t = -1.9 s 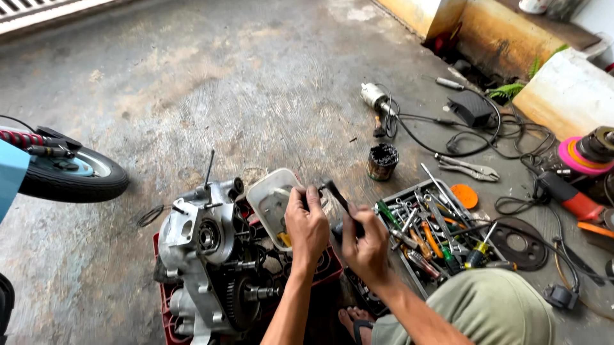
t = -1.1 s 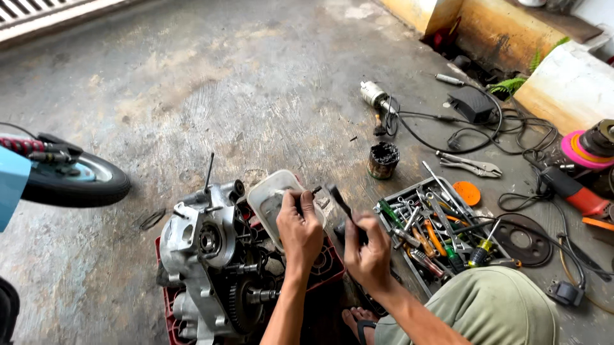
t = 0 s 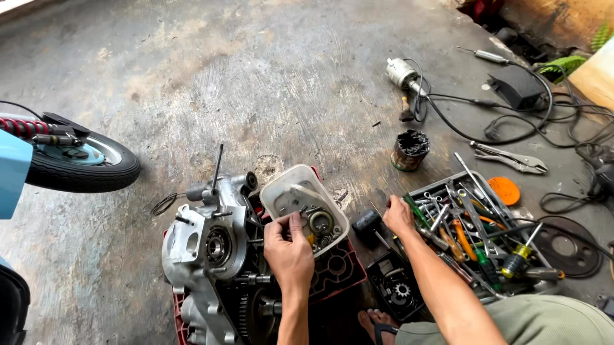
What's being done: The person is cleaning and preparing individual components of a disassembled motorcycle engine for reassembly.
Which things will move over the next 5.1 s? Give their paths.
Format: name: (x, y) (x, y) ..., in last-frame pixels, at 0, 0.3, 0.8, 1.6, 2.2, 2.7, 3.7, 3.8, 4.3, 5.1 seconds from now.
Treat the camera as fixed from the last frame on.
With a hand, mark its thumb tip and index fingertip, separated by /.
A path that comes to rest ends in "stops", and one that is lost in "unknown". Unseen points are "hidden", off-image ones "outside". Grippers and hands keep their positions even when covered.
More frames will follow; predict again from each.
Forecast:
translucent plastic parts tub: (305, 208) (301, 206) (356, 139) (376, 169) stops
dark offset ring wrench: (385, 218) (382, 215) (374, 206) (373, 206) (378, 208) (337, 235) (317, 250) stops
dark grey rag: (166, 284) (166, 284) (166, 284) (166, 284) (166, 284) (166, 284) (166, 284) (166, 284) (135, 252) (259, 254)
small metal stud bolt: (302, 212) (295, 209) (296, 213) (309, 235) (320, 241) (312, 251) hidden hidden hidden (220, 320)
left hand: (294, 216)/(298, 221) (289, 213)/(291, 218) (293, 218)/(298, 218) (306, 243)/(308, 239) (316, 246)/(319, 245) (311, 257)/(318, 257) (284, 262)/(292, 264) (268, 277)/(278, 278) (277, 333)/(291, 333) (223, 320)/(231, 332)
right hand: (391, 211)/(388, 206) (317, 194)/(324, 182) (374, 138)/(377, 133) (374, 205)/(377, 209) (383, 212)/(387, 212) (345, 233)/(351, 239) (157, 275)/(161, 276) (175, 256)/(170, 254) (145, 262)/(147, 259) (281, 259)/(282, 245)

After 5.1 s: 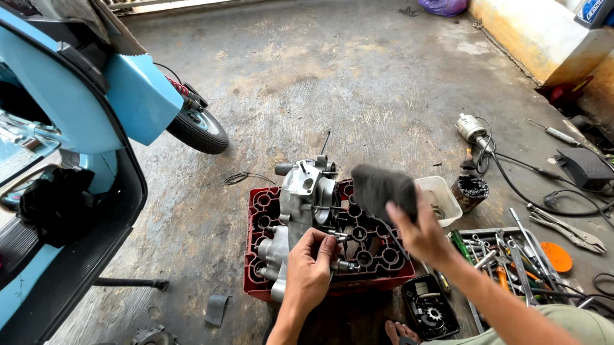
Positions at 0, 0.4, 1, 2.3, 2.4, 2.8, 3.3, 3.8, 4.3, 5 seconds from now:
dark grey rag: (384, 192) (363, 239) (354, 246) (343, 242) (345, 247) (354, 243) (370, 235) (354, 250) (366, 258) (359, 244)
small metal stud bolt: (331, 238) hidden hidden hidden hidden (344, 251) (349, 251) (351, 253) (353, 256) (352, 261)
left hand: (334, 238)/(335, 249) (347, 244)/(347, 258) (345, 249)/(346, 259) (336, 252)/(334, 267) (337, 255)/(336, 269) (336, 247)/(335, 263) (340, 249)/(339, 262) (342, 257)/(345, 265) (345, 257)/(346, 253) (350, 262)/(350, 267)
right hand: (387, 209)/(384, 203) (360, 256)/(360, 247) (364, 253)/(365, 257) (354, 266)/(348, 244) (354, 265)/(352, 254) (372, 257)/(356, 237) (383, 234)/(371, 231) (362, 258)/(356, 252) (370, 261)/(362, 248) (367, 271)/(363, 258)

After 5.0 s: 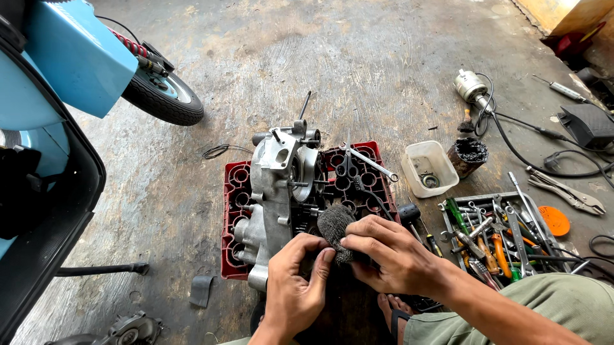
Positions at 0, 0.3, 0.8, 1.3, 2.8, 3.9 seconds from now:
dark grey rag: (337, 231) (336, 231) (334, 230) (334, 234) (331, 241) (359, 230)
left hand: (329, 249)/(330, 254) (333, 253)/(330, 243) (330, 256)/(328, 254) (328, 265)/(327, 253) (330, 251)/(327, 263) (327, 252)/(329, 256)
right hand: (350, 258)/(344, 243) (354, 253)/(346, 237) (354, 259)/(346, 242) (354, 263)/(346, 246) (343, 259)/(336, 249) (372, 214)/(360, 208)

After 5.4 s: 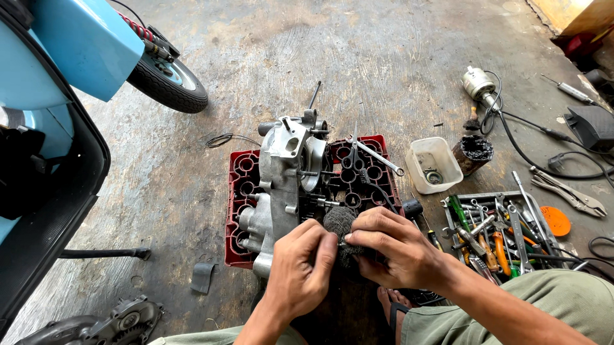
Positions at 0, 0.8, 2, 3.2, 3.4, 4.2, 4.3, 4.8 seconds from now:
dark grey rag: (342, 229) (349, 230) (349, 227) (351, 227) (352, 227) (354, 225) (354, 224) (349, 215)
small metal stud bolt: (342, 243) (341, 241) (343, 238) (345, 239) (344, 238) (348, 239) (346, 238) (347, 225)
left hand: (333, 233)/(326, 257) (342, 259)/(341, 251) (334, 231)/(334, 246) (335, 241)/(339, 236) (340, 240)/(341, 238) (341, 238)/(339, 251) (344, 243)/(342, 238) (343, 234)/(343, 224)
right hand: (357, 255)/(348, 239) (364, 253)/(358, 235) (359, 255)/(356, 235) (362, 259)/(359, 236) (363, 258)/(359, 236) (365, 257)/(363, 234) (363, 259)/(361, 235) (360, 239)/(359, 222)

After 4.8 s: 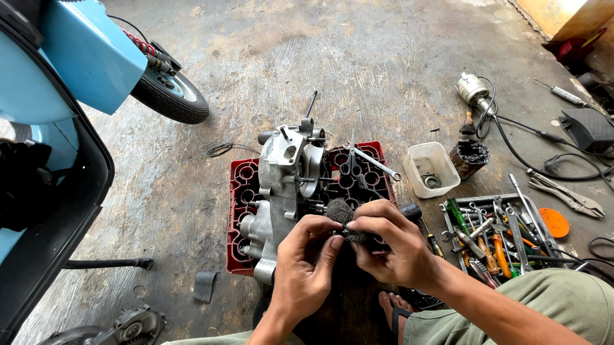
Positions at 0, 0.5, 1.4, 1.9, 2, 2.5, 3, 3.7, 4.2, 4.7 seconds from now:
dark grey rag: (343, 219) (341, 229) (351, 257) (352, 258) (352, 259) (353, 258) (354, 258) (353, 260) stops
left hand: (338, 237)/(339, 229) (343, 239)/(333, 208) (347, 234)/(345, 224) (345, 233)/(345, 225) (344, 234)/(346, 225) (345, 235)/(345, 227) (346, 235)/(344, 226) (344, 236)/(342, 228) stops
right hand: (354, 242)/(353, 226) (351, 229)/(347, 223) (356, 227)/(351, 238) (356, 225)/(354, 241) (356, 234)/(349, 227) (357, 234)/(351, 228) (363, 222)/(349, 225) (357, 232)/(352, 228) (356, 230)/(352, 235) (361, 223)/(347, 235)

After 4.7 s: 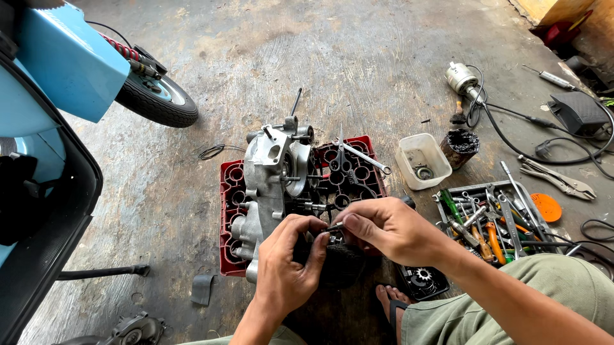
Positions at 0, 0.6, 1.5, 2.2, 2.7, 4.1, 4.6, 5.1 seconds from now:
dark grey rag: (341, 264) (339, 262) (341, 261) (319, 243) (311, 218) (331, 254) (330, 245) (333, 249)
small metal stud bolt: (336, 226) (333, 228) (331, 228) (338, 228) (329, 213) hidden hidden hidden
left hand: (326, 235)/(322, 227) (326, 235)/(322, 228) (324, 235)/(320, 229) (268, 214)/(274, 211) (262, 228)/(275, 226) (312, 222)/(301, 239) (333, 248)/(320, 247) (330, 257)/(320, 270)
right hand: (345, 222)/(334, 234) (342, 234)/(331, 226) (341, 230)/(337, 229) (347, 232)/(341, 225) (337, 220)/(334, 215) (339, 232)/(334, 223) (354, 233)/(335, 231) (337, 238)/(352, 256)

